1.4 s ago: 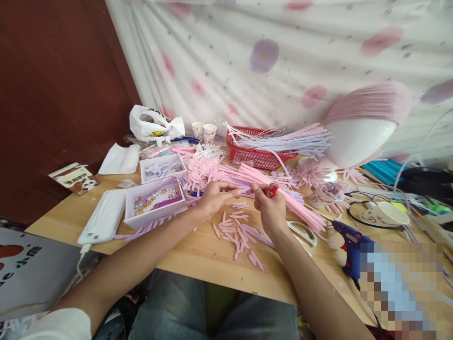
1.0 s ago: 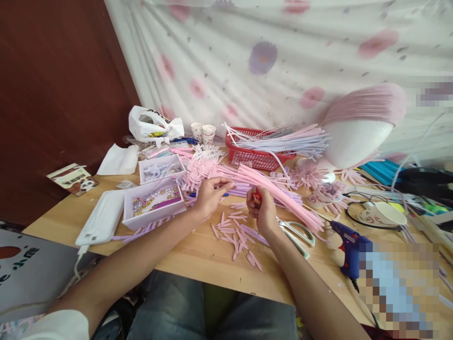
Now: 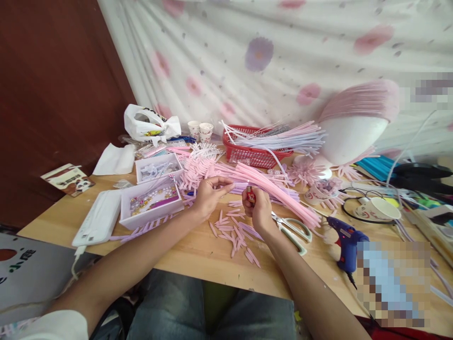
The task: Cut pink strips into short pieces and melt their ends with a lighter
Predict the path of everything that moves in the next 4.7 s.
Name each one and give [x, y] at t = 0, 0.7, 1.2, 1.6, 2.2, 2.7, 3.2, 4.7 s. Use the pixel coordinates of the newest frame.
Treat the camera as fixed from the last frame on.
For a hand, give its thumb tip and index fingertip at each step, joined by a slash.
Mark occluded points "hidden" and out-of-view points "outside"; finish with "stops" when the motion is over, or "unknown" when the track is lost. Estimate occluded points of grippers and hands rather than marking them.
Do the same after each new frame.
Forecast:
red lighter: [251, 196] [265, 193] [266, 193] [262, 192] [252, 197] [260, 193] [263, 193] [252, 197]
right hand: [250, 188]/[249, 201] [249, 184]/[246, 191] [253, 184]/[249, 189] [265, 180]/[253, 195] [251, 188]/[250, 202] [247, 185]/[249, 196] [253, 183]/[250, 197] [252, 186]/[247, 200]

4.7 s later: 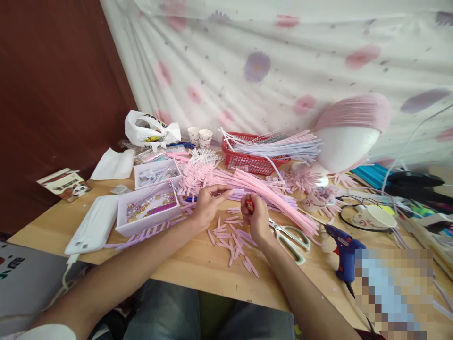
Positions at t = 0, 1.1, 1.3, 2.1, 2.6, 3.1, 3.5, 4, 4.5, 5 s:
red lighter: [250, 204] [261, 199] [259, 199] [261, 197] [253, 201] [247, 200] [250, 202] [260, 198] [251, 202] [250, 202]
short pink pipe cleaner piece: hidden hidden hidden hidden hidden [226, 202] [230, 197] [237, 195] stops
left hand: [235, 192]/[232, 190] [238, 194]/[235, 193] [238, 194]/[235, 194] [237, 193]/[236, 195] [222, 183]/[228, 182] [228, 194]/[228, 182] [234, 193]/[235, 185] [240, 197]/[238, 195] [238, 194]/[235, 191] [238, 195]/[236, 193]
right hand: [250, 193]/[245, 207] [247, 191]/[247, 195] [248, 191]/[249, 205] [247, 190]/[248, 203] [240, 205]/[244, 211] [227, 204]/[234, 204] [232, 201]/[234, 204] [240, 193]/[241, 199] [253, 190]/[248, 207] [250, 193]/[248, 208]

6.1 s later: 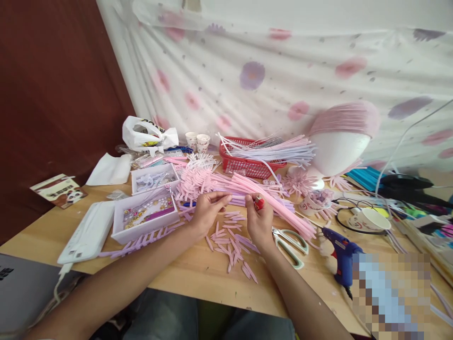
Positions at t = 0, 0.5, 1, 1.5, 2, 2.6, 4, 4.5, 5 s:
red lighter: [258, 203] [253, 208] [259, 204] [245, 208] [245, 209] [259, 204] [255, 203] stops
left hand: [235, 197]/[232, 195] [234, 200]/[234, 202] [240, 205]/[238, 198] [235, 197]/[231, 195] [238, 201]/[234, 199] [237, 201]/[236, 200] [205, 199]/[196, 207] unknown
right hand: [248, 195]/[247, 207] [237, 204]/[237, 201] [238, 199]/[241, 197] [246, 196]/[244, 213] [246, 201]/[243, 215] [244, 196]/[242, 198] [241, 203]/[247, 211] [243, 203]/[252, 211] [242, 203]/[254, 211]

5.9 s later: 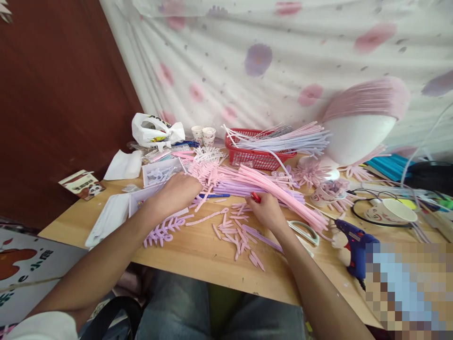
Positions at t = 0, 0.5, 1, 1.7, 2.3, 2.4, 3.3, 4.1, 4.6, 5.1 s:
red lighter: [256, 197] [254, 197] [253, 197] [254, 198] [253, 199] [252, 198] [251, 198] [228, 210] [256, 193] [267, 182]
purple pipe cleaner strips: [263, 239] [263, 239] [263, 239] [263, 239] [263, 239] [263, 239] [263, 239] [263, 239] [263, 239] [262, 199]
bunch of short purple pipe cleaner pieces: hidden hidden hidden hidden hidden hidden hidden [200, 202] [204, 211] [211, 204]
left hand: [190, 190]/[194, 198] [179, 187]/[182, 191] [180, 180]/[181, 184] [187, 168]/[179, 167] [191, 194]/[194, 199] [194, 199]/[196, 205] [195, 198]/[200, 198] [186, 211]/[201, 209] [192, 221]/[202, 213] [200, 212]/[210, 207]
right hand: [249, 199]/[257, 207] [248, 198]/[256, 207] [247, 198]/[257, 207] [247, 197]/[257, 207] [246, 198]/[255, 208] [246, 198]/[254, 208] [245, 199]/[252, 208] [229, 212]/[231, 217] [248, 195]/[252, 203] unknown

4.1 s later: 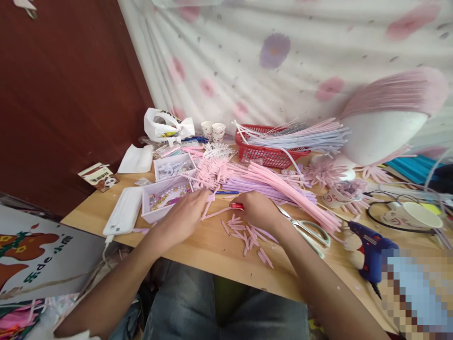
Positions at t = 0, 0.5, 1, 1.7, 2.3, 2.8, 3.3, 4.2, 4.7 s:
red lighter: [237, 206] [267, 190] [279, 180] [295, 166] [278, 187] [256, 287] [259, 257] [246, 219] [255, 215]
pile of short pink pipe cleaner pieces: [246, 235] [246, 235] [246, 235] [246, 235] [246, 235] [246, 235] [249, 216] [249, 202] [249, 201]
purple pipe cleaner strips: [266, 234] [266, 234] [272, 198] [278, 158] hidden hidden hidden hidden hidden
bunch of short purple pipe cleaner pieces: [211, 197] [214, 206] [221, 200] [222, 187] [238, 187] hidden hidden [229, 187] [237, 214]
left hand: [197, 205]/[212, 204] [202, 215]/[211, 208] [210, 207]/[219, 202] [234, 191]/[227, 195] [245, 194]/[244, 195] [231, 218]/[228, 219] [242, 228]/[239, 221] [237, 191]/[232, 196] [245, 223]/[240, 221]
right hand: [238, 209]/[240, 214] [259, 193]/[262, 201] unknown

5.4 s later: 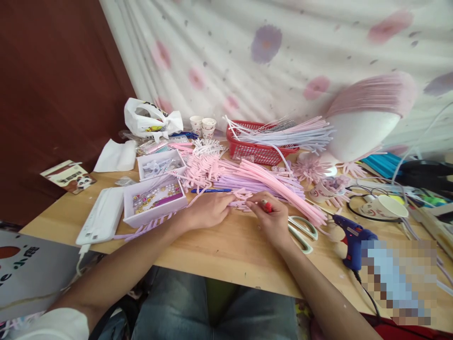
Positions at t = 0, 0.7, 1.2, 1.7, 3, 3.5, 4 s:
red lighter: [266, 206] [272, 198] [274, 197] [271, 196] [262, 200] [262, 201] [277, 198]
short purple pipe cleaner piece: hidden hidden [230, 189] [242, 188] [242, 187] [243, 188] [247, 190]
left hand: [230, 208]/[236, 208] [228, 217]/[237, 219] [227, 192]/[234, 192] [244, 189]/[245, 191] stops
right hand: [249, 202]/[248, 205] [256, 194]/[257, 199] [258, 192]/[258, 198] [272, 183]/[261, 196] [261, 191]/[255, 206] [262, 192]/[256, 205] [260, 189]/[256, 193]

